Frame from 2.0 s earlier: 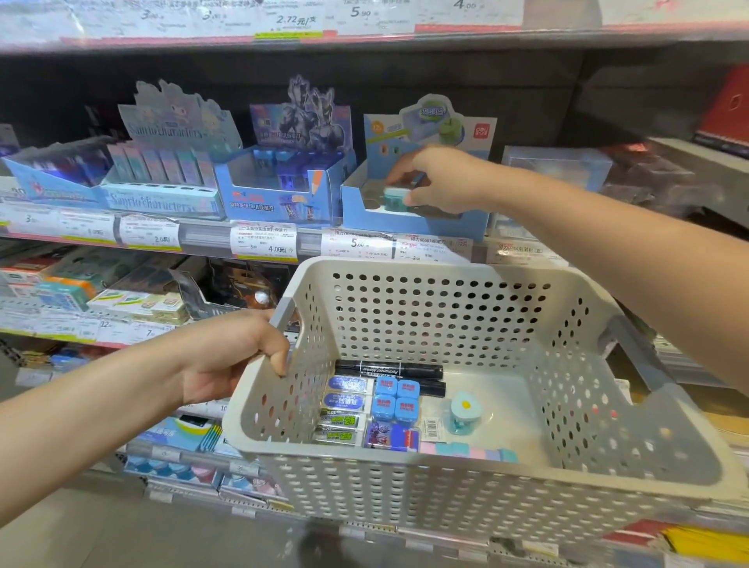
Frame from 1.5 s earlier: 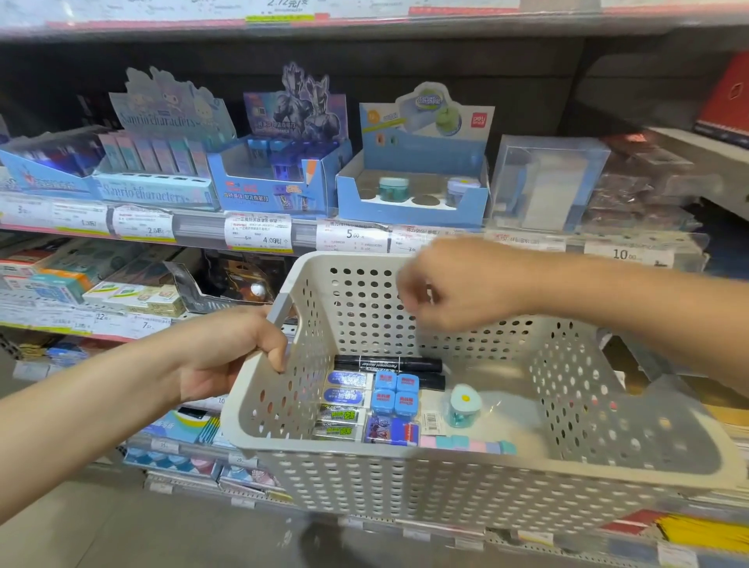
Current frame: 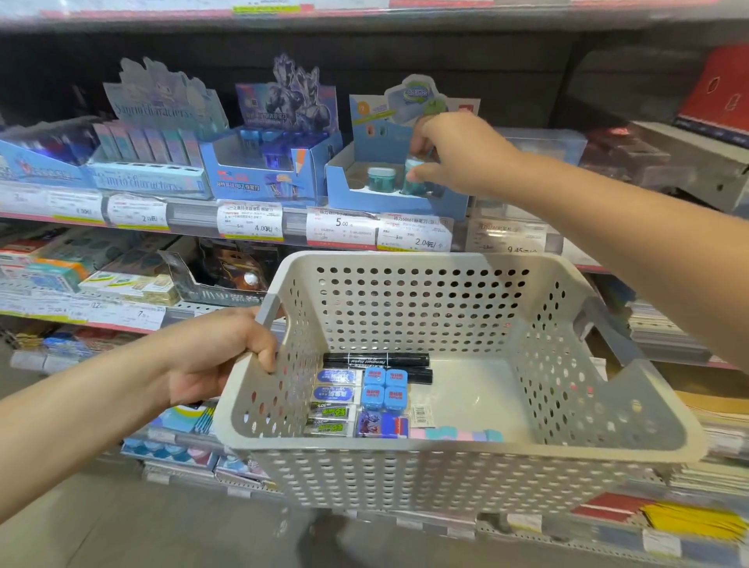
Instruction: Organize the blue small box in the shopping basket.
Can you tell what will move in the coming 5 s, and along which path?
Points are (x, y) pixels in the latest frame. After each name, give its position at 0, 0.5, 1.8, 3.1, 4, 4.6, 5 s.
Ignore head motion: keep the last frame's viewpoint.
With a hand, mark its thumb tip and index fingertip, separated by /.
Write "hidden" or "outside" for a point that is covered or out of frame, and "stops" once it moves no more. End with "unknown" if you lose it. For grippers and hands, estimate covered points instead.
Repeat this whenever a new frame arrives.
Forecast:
white perforated shopping basket: (445, 381) (448, 381) (447, 387) (451, 400) (470, 439) (438, 446) (431, 432)
bunch of black markers: (378, 365) (378, 365) (378, 365) (448, 387) (548, 337) hidden hidden
left hand: (266, 370)/(310, 334) (265, 371)/(315, 332) (273, 379)/(317, 348) (279, 392)/(324, 357) (311, 419)/(355, 383) (289, 439)/(335, 397) (284, 441)/(335, 396)
right hand: (405, 170)/(414, 157) (404, 169)/(416, 159) (441, 368)/(412, 368) (486, 403)/(494, 400) (554, 386)/(578, 376) (495, 298)/(512, 295) (474, 271)/(477, 255)

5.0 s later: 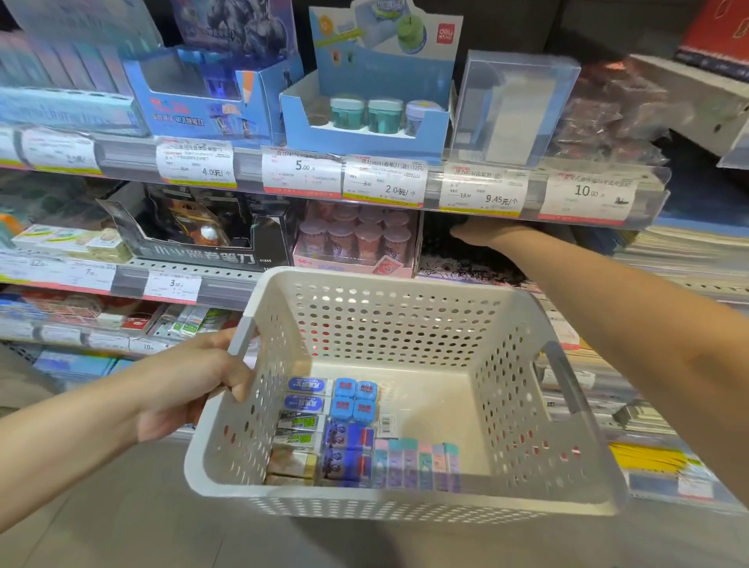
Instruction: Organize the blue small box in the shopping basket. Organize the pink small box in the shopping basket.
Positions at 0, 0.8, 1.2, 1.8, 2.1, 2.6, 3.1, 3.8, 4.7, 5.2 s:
white perforated shopping basket: (398, 392) (412, 399) (371, 390) (159, 420) (151, 396) (198, 344) (144, 301) (129, 283) (139, 291) (128, 283)
small blue box: (366, 391) (366, 391) (366, 391) (366, 391) (235, 359) (217, 305) (133, 40) (87, 44) (87, 44) hidden
small blue box: (364, 411) (364, 411) (364, 411) (364, 411) (364, 411) (364, 411) (364, 411) (364, 411) (225, 314) (182, 31)
left hand: (238, 406)/(296, 357) (240, 418)/(290, 362) (161, 425)/(230, 361) outside/(12, 362) outside/(3, 355) outside/(64, 308) outside/(30, 262) outside/(33, 236) outside/(45, 245) outside/(32, 243)
right hand: (452, 225)/(456, 208) (452, 237)/(471, 259) (353, 385)/(352, 367) (204, 391)/(222, 391) (212, 377)/(217, 377) (208, 316)/(222, 316) (168, 35)/(175, 14) (193, 44)/(183, 49) (192, 322)/(216, 296) (174, 28)/(176, 6)

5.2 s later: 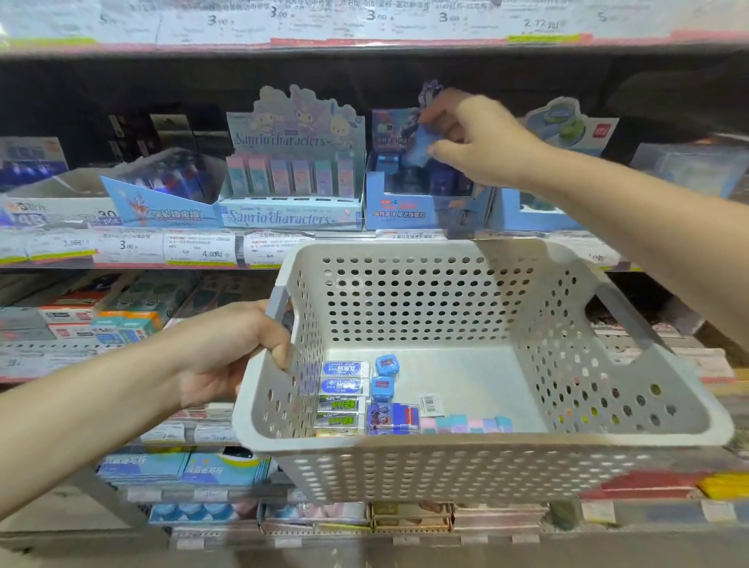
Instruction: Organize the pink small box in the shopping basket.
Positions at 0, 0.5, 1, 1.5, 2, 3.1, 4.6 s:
small blue box: (421, 145) (412, 166) (412, 167) (411, 170) (411, 170) hidden hidden
small blue box: (386, 365) (386, 365) (386, 365) (386, 365) (379, 320) (388, 172) (388, 172)
small blue box: (382, 388) (382, 388) (382, 388) (382, 388) (382, 388) (382, 388) (416, 175)
right hand: (431, 145)/(419, 128) (410, 160)/(407, 149) (422, 158)/(426, 166) (404, 354)/(374, 336) (378, 313)/(386, 318) (433, 163)/(391, 139) (408, 173)/(408, 149)

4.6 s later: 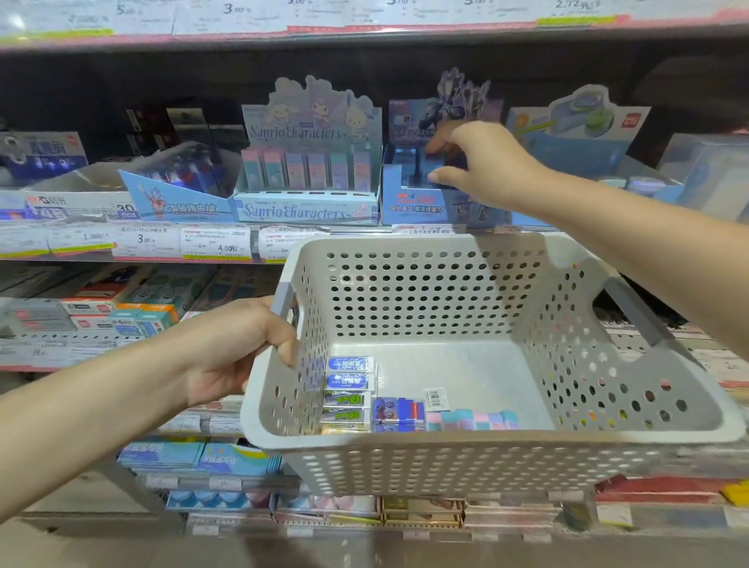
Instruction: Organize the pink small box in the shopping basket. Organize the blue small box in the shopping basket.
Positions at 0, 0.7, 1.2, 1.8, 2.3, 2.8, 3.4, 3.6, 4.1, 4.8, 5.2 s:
white perforated shopping basket: (466, 364) (477, 374) (486, 389) (367, 393) (259, 394) (265, 360) (257, 348) (258, 349) (250, 354) (260, 354) (264, 363)
slim pastel box with pink top: (434, 420) (434, 420) (434, 420) (434, 420) (224, 439) (257, 166) (233, 165) (238, 167) (220, 169) stops
slim pastel box with teal top: (449, 420) (449, 420) (449, 420) (449, 420) (449, 420) (449, 420) (449, 420) (449, 420) (449, 420) (449, 420) (265, 417)
left hand: (288, 374)/(330, 337) (295, 390)/(328, 349) (306, 424)/(332, 378) (164, 404)/(220, 365) (65, 384)/(141, 354) (69, 354)/(156, 323) (69, 349)/(148, 322) (68, 348)/(151, 319) (63, 353)/(144, 322) (71, 356)/(149, 323) (71, 365)/(150, 331)
right hand: (426, 166)/(426, 141) (461, 163)/(435, 139) (457, 414)/(474, 425) (362, 438)/(368, 435) (265, 424)/(259, 412) (265, 149)/(269, 136) (247, 145)/(236, 155) (260, 147)/(254, 154) (251, 256)/(255, 273) (316, 408)/(324, 405) (280, 425)/(275, 408)

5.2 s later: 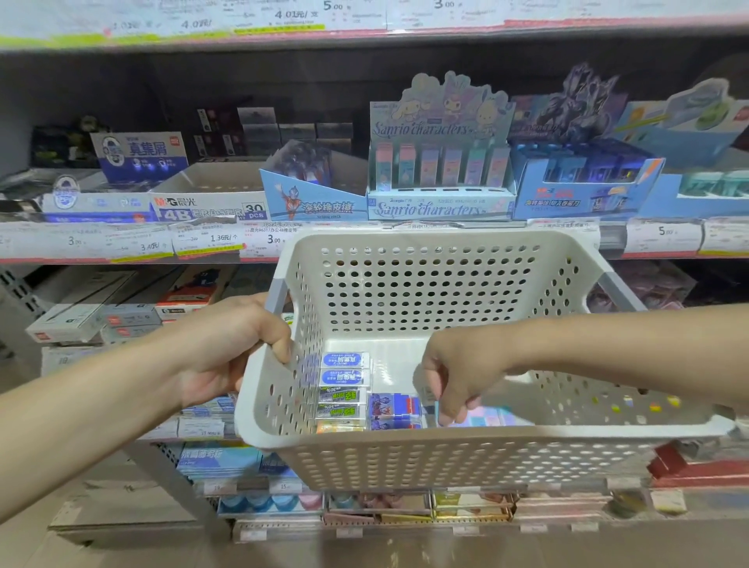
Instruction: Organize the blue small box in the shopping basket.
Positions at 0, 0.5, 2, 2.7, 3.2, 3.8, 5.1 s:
slim pastel box with teal top: (444, 413) (420, 153) (407, 167) stops
slim purple box with teal top: (467, 424) (467, 424) (467, 424) (421, 231) (437, 156) (428, 166) (430, 168)
left hand: (280, 367)/(323, 332) (286, 357)/(317, 328) (289, 364)/(329, 331) (283, 369)/(321, 334) (284, 358)/(309, 337) (283, 361)/(318, 331) (294, 363)/(323, 338)
right hand: (445, 421)/(445, 405) (434, 128)/(422, 114) (477, 411)/(469, 417) (433, 216)/(434, 210) (443, 133)/(433, 126) (468, 153)/(430, 131) (476, 439)/(484, 423)

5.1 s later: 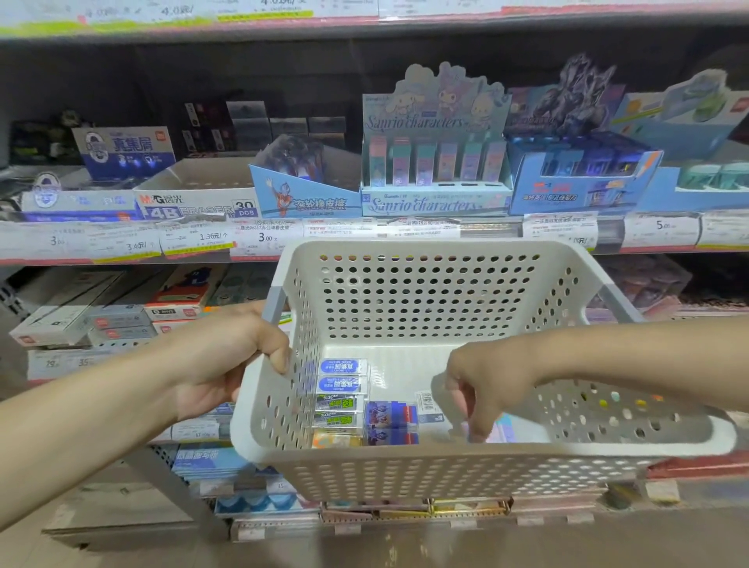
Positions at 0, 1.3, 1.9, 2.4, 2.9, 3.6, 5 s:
white perforated shopping basket: (459, 370) (454, 357) (463, 355) (464, 358) (461, 354) (457, 353) (469, 365)
slim pastel box with pink top: (476, 429) (449, 161) stops
slim pink box with lavender top: (495, 431) (495, 431) (495, 431) (497, 408) (460, 195) (473, 155) (477, 164)
slim purple box with blue top: (507, 429) (507, 429) (507, 429) (507, 429) (507, 429) (507, 429) (519, 419)
left hand: (287, 366)/(317, 339) (282, 358)/(313, 327) (294, 353)/(323, 324) (289, 368)/(323, 335) (285, 362)/(318, 334) (280, 366)/(324, 331) (297, 372)/(322, 345)
right hand: (474, 439)/(482, 422) (492, 152)/(451, 137) unknown

